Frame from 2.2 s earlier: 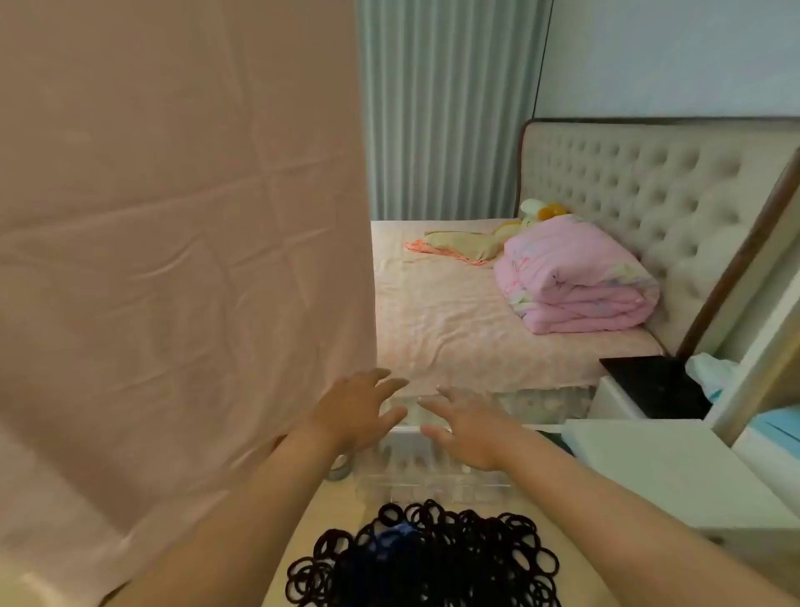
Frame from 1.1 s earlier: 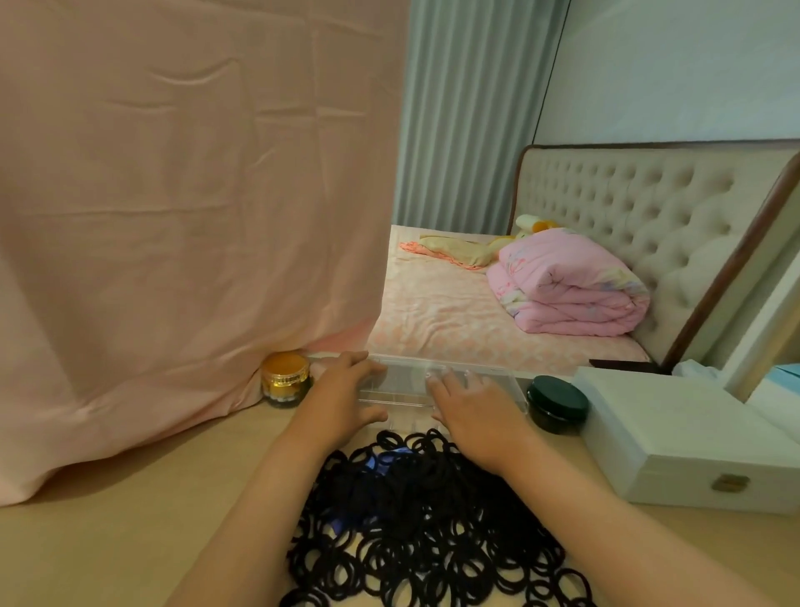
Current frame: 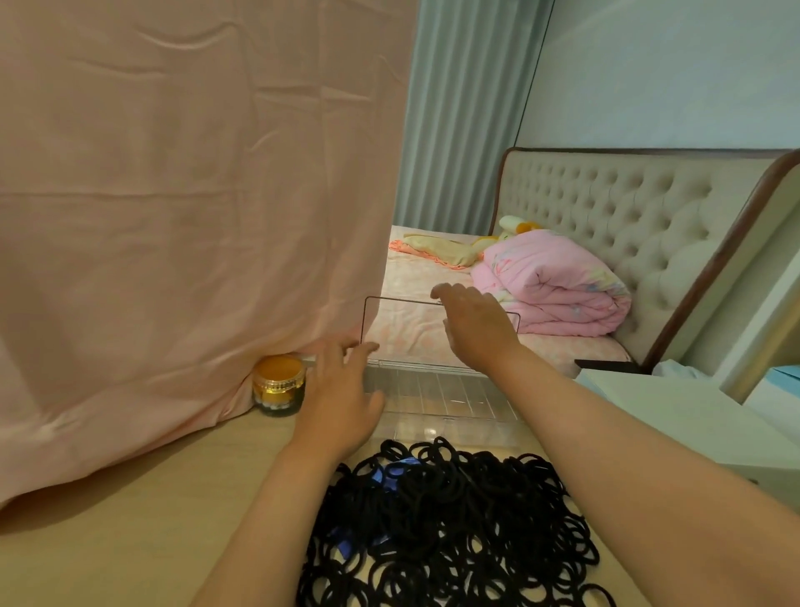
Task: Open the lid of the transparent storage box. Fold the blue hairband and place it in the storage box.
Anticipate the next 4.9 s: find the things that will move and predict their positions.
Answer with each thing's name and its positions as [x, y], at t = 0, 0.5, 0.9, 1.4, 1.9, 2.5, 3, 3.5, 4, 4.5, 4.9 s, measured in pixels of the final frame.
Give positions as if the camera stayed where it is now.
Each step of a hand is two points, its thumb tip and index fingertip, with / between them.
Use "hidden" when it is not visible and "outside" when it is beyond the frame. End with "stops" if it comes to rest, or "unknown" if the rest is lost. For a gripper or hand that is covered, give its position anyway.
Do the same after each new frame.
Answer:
transparent storage box lid: [438, 335] [430, 347] [448, 364] stops
blue fabric hairband: [394, 473] [394, 473] [394, 473] [394, 473] [392, 500] [422, 472] [428, 449] [381, 409] [372, 400] [442, 428] [455, 452]
left hand: [379, 389]/[374, 338] [382, 389]/[387, 353] [383, 405]/[394, 368] [393, 421]/[401, 413] [390, 491]/[406, 468] [423, 450]/[420, 450] [414, 386]/[415, 412] [418, 341]/[427, 330] [348, 308]/[354, 309] [397, 364]/[382, 387] [462, 415]/[458, 405]
right hand: [456, 323]/[438, 296] [420, 354]/[419, 315] [432, 401]/[429, 366] [436, 426]/[416, 426] [411, 494]/[411, 491] [434, 422]/[443, 446] [455, 397]/[455, 413] [432, 380]/[422, 368] [433, 397]/[411, 432] [491, 361]/[442, 358] [478, 373]/[454, 360]

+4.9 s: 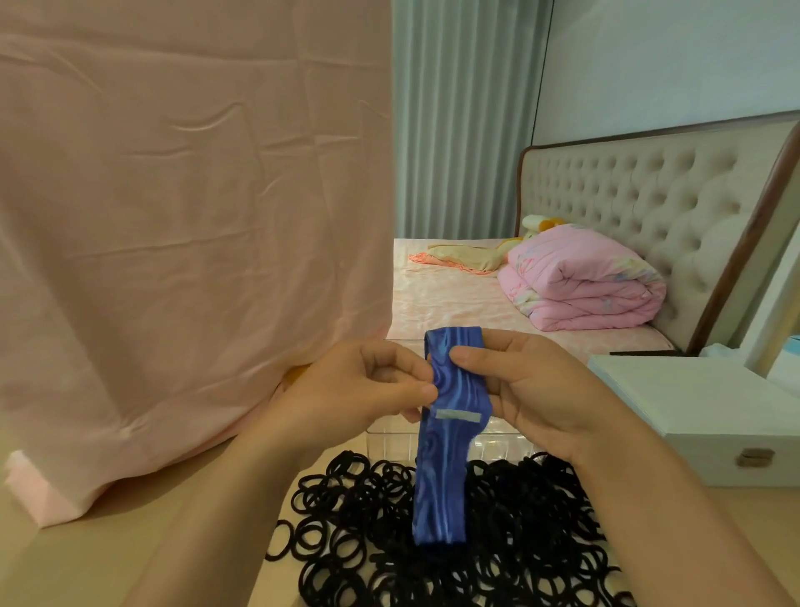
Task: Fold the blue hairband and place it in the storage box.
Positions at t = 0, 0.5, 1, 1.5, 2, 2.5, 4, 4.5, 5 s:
blue fabric hairband: [448, 432] [444, 444] [457, 416] [433, 423] [409, 412] [433, 402] [403, 385] [385, 384] [380, 415]
left hand: [435, 393]/[432, 385] [420, 349]/[432, 343] [445, 411]/[451, 405] [410, 375]/[421, 365] [398, 359]/[417, 360] [415, 359]/[434, 368] [390, 404]/[393, 382] [356, 392]/[357, 380] [368, 416]/[369, 406]
right hand: [451, 358]/[433, 350] [432, 384]/[432, 381] [459, 336]/[448, 334] [441, 413]/[429, 405] [444, 365]/[442, 376] [432, 378]/[438, 383] [417, 373]/[403, 363] [381, 378]/[382, 378] [373, 393]/[382, 399]

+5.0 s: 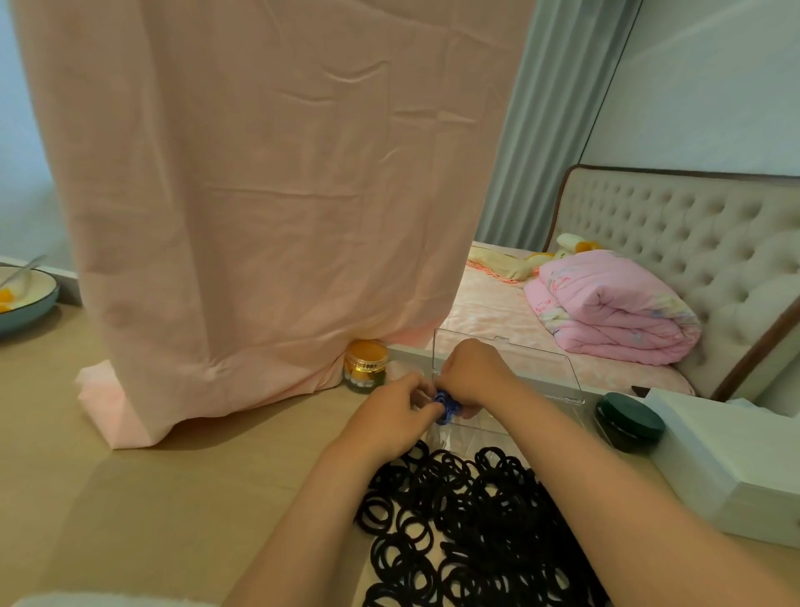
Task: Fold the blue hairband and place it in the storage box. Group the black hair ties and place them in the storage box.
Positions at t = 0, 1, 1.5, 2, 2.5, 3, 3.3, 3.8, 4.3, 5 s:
bunch of black hair ties: hidden hidden hidden [526, 468] [537, 454] [533, 457] [528, 449] [511, 437] [466, 393] [467, 411]
left hand: [439, 404]/[438, 394] [438, 404]/[445, 389] [463, 507]/[479, 505] [498, 479]/[497, 481] [509, 448]/[496, 453] [524, 432]/[524, 448] [511, 449]/[511, 450] [510, 419]/[500, 441] [447, 410]/[446, 373] [450, 413]/[456, 383]
right hand: [441, 381]/[449, 390] [492, 398]/[458, 401] [471, 562]/[477, 489] [522, 468]/[508, 454] [542, 456]/[524, 446] [513, 452]/[504, 436] [519, 458]/[512, 446] [508, 433]/[501, 432] [467, 385]/[473, 391] [490, 371]/[465, 376]

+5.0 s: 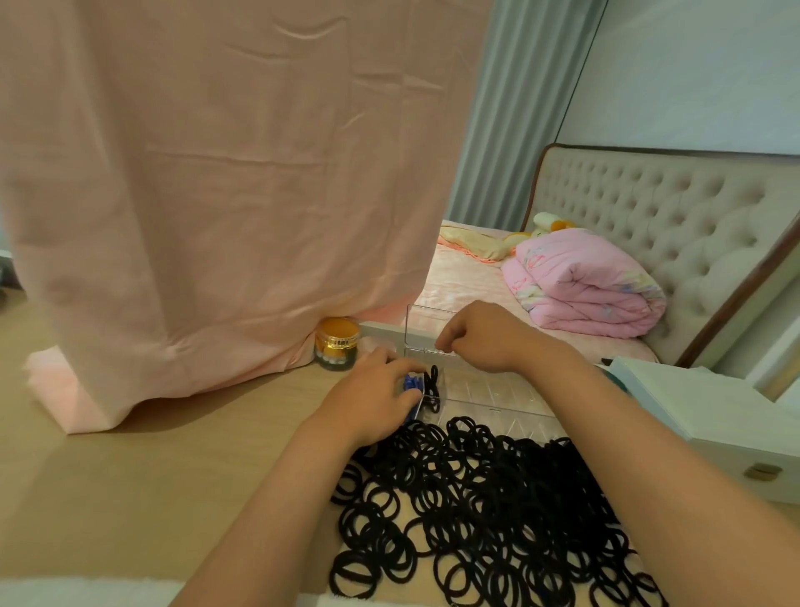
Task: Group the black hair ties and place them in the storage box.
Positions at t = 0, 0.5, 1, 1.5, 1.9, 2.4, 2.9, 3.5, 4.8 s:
bunch of black hair ties: hidden hidden hidden [514, 436] [506, 441] [496, 416] [504, 424] [480, 422] [452, 414]
left hand: [421, 385]/[427, 356] [436, 381]/[438, 363] [457, 456]/[466, 432] [506, 431]/[502, 416] [466, 420]/[477, 419] [482, 381]/[486, 408] [468, 412]/[466, 417] [480, 427]/[473, 422] [456, 408]/[448, 415]
right hand: [460, 343]/[436, 349] [472, 367]/[450, 366] [478, 477]/[501, 442] [487, 437]/[483, 430] [496, 441]/[488, 429] [481, 409]/[489, 408] [499, 420]/[497, 415] [499, 423]/[478, 413] [504, 443]/[498, 450]

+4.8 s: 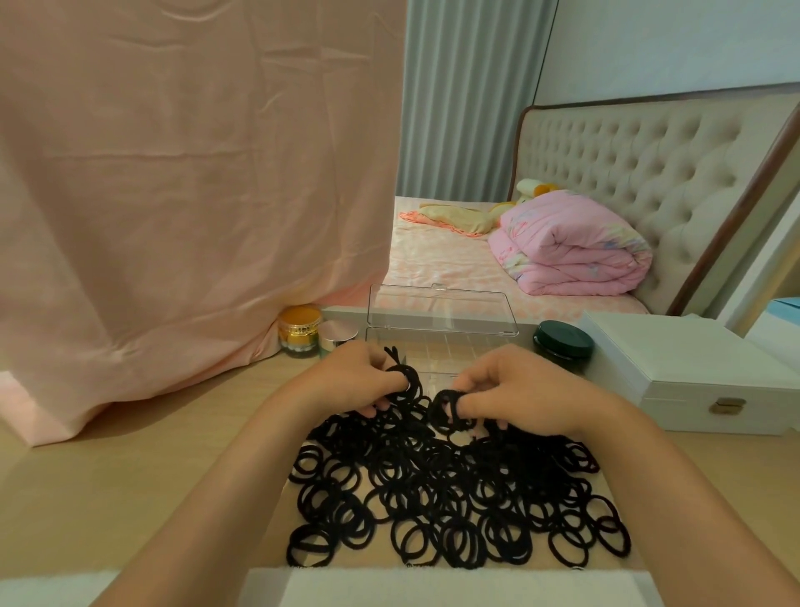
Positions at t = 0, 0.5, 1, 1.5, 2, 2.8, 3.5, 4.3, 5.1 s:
bunch of black hair ties: [404, 384] [438, 386] [419, 372] [390, 346] [390, 346] [389, 368] [393, 355] stops
bunch of black hair ties: hidden hidden hidden hidden hidden hidden hidden [415, 431] [422, 397]
left hand: [409, 378]/[404, 387] [442, 363]/[448, 386] [419, 371]/[431, 371] [388, 350]/[391, 338] [370, 355]/[370, 321] [377, 364]/[386, 330] [380, 369]/[390, 336] [355, 423]/[361, 404] [364, 386]/[373, 381]
right hand: [450, 405]/[445, 413] [441, 382]/[436, 386] [428, 379]/[418, 362] [388, 340]/[388, 336] [386, 334]/[405, 339] [391, 360]/[402, 382] [429, 350]/[402, 346] [411, 431]/[414, 421] [421, 402]/[404, 400]

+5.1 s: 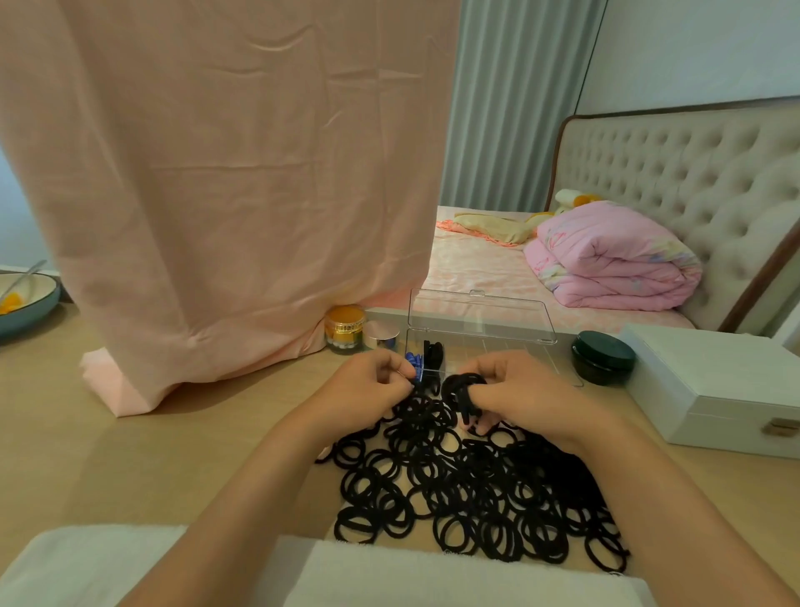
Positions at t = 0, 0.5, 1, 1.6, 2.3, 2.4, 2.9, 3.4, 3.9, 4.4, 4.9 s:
bunch of black hair ties: [462, 394] [439, 404] [446, 399] [445, 391] [447, 395] [452, 388] [461, 338] [454, 358] [448, 377] [452, 376] [457, 375]
left hand: [407, 382]/[416, 378] [440, 372]/[445, 385] [438, 404]/[438, 377] [426, 391]/[428, 381] [438, 401]/[438, 385] [440, 390]/[440, 378] [437, 352]/[439, 324] [445, 365]/[448, 330] [445, 371]/[448, 341] [463, 370]/[468, 367] [427, 409]/[455, 393]
right hand: [462, 399]/[446, 396] [430, 400]/[435, 376] [440, 408]/[434, 400] [445, 392]/[430, 379] [439, 393]/[435, 383] [444, 385]/[440, 376] [458, 330]/[466, 340] [456, 352]/[470, 358] [455, 377]/[457, 394] [490, 385]/[476, 384] [474, 432]/[479, 411]

